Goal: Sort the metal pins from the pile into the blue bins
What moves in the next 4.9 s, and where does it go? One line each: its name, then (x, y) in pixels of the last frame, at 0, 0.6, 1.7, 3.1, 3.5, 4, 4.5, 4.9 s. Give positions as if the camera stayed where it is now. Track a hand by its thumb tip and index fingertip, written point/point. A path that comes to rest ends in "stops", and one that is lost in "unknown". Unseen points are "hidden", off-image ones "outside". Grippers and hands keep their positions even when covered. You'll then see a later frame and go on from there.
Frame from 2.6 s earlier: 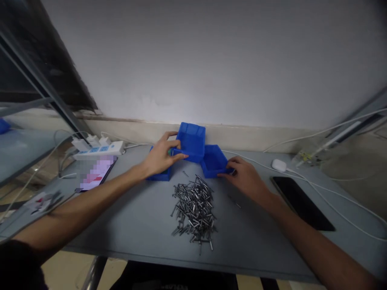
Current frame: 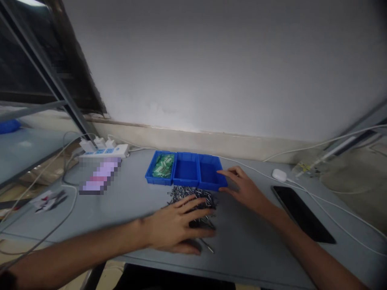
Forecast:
pile of metal pins: (192, 211) (191, 209) (187, 220) stops
left hand: (199, 254)/(215, 234) (217, 252)/(224, 237) (192, 202)/(196, 197) (183, 195)/(186, 196) (182, 197)/(183, 201) (182, 200)/(184, 202) (183, 199)/(184, 201) (184, 198)/(185, 199)
right hand: (220, 187)/(217, 175) (222, 180)/(220, 180) (219, 232)/(217, 226) (191, 195)/(187, 196) (189, 198)/(189, 197) (190, 199)/(190, 201) (189, 201)/(191, 199) (193, 195)/(195, 197)

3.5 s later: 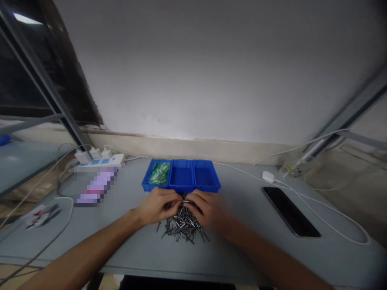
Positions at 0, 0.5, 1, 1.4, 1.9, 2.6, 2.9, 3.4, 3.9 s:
metal pin: (184, 201) (184, 204) (185, 204) (190, 199) (206, 174) (200, 171) stops
metal pin: hidden hidden hidden hidden hidden hidden (193, 200) (185, 205) (187, 201)
left hand: (179, 203)/(180, 207) (179, 206)/(181, 208) (179, 205)/(181, 208) (180, 204)/(182, 205) (180, 203)/(183, 204) (181, 206)/(185, 206) (181, 204)/(185, 201) (182, 208)/(183, 209) (182, 205)/(182, 206)
right hand: (185, 203)/(185, 203) (187, 205)/(187, 206) (186, 206)/(188, 205) (189, 200)/(191, 203) (205, 183)/(205, 178) (198, 214)/(202, 218) (195, 202)/(195, 206) (188, 205)/(186, 207) (191, 201)/(190, 205)

